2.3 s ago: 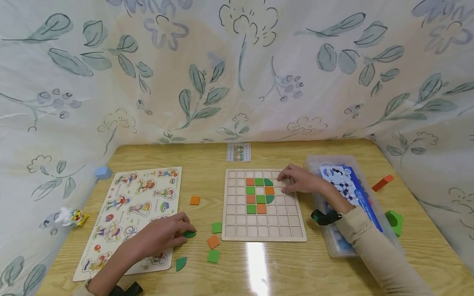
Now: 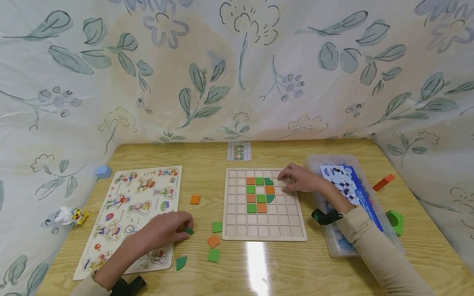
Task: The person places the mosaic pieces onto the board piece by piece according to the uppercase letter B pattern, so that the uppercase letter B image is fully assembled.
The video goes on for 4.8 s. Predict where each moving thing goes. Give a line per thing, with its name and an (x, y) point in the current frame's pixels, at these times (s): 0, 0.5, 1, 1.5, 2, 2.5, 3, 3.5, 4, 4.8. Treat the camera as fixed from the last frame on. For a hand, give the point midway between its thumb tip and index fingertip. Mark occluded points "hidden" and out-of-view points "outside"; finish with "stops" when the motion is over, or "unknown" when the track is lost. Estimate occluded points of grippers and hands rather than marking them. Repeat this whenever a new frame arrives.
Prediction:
dark green quarter-circle tile: (189, 231) (195, 220) (219, 214) (266, 199) (269, 202) (274, 201) (273, 206) (274, 209) stops
left hand: (192, 234) (201, 223) (226, 218) (270, 203) (275, 206) (279, 206) (278, 212) (276, 212) (272, 217) (207, 248)

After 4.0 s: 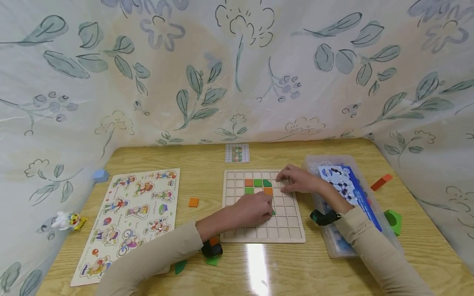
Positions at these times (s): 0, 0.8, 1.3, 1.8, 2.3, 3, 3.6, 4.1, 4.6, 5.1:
orange square tile: (214, 241) (214, 241) (214, 241) (214, 241) (214, 241) (213, 242) (207, 242) (207, 243) (206, 245) (204, 240)
left hand: (270, 218) (205, 251) (194, 250) (191, 259) (201, 257) (211, 253) (206, 253) (208, 250) (205, 249) (202, 248)

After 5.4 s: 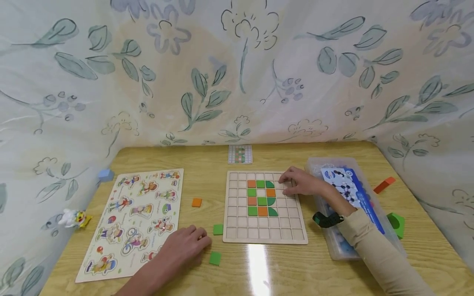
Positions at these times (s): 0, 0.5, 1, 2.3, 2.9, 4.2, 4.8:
orange square tile: (207, 236) (206, 230) (229, 230) (253, 221) stops
left hand: (206, 245) (213, 241) (236, 235) (259, 226) (258, 224) (239, 228) (203, 234)

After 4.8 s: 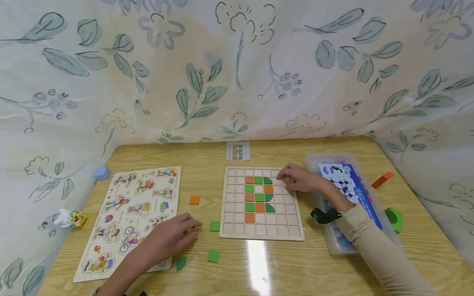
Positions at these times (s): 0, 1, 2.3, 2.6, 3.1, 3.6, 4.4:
light green square tile: (215, 226) (215, 226) (210, 220) (210, 223) (224, 216) (262, 215) (270, 217)
left hand: (201, 232) (208, 234) (214, 222) (213, 226) (230, 220) (266, 220) (275, 222)

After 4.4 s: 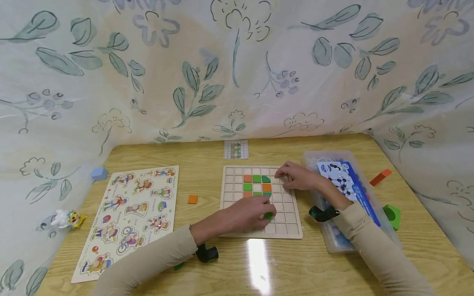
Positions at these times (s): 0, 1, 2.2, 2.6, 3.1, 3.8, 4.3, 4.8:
left hand: (273, 221) (254, 233) (206, 225) (209, 233) (215, 249) (218, 256) stops

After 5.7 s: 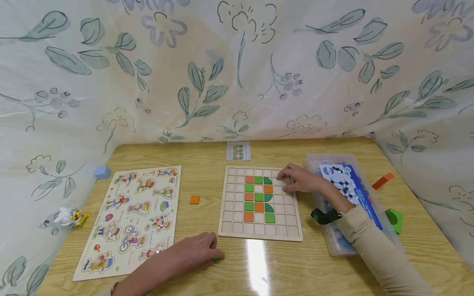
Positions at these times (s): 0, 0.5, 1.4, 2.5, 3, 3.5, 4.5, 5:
light green square tile: (216, 260) (217, 251) (224, 238) (248, 230) stops
left hand: (218, 262) (220, 254) (229, 242) (251, 233) (253, 233) (256, 233) (250, 235) (249, 235)

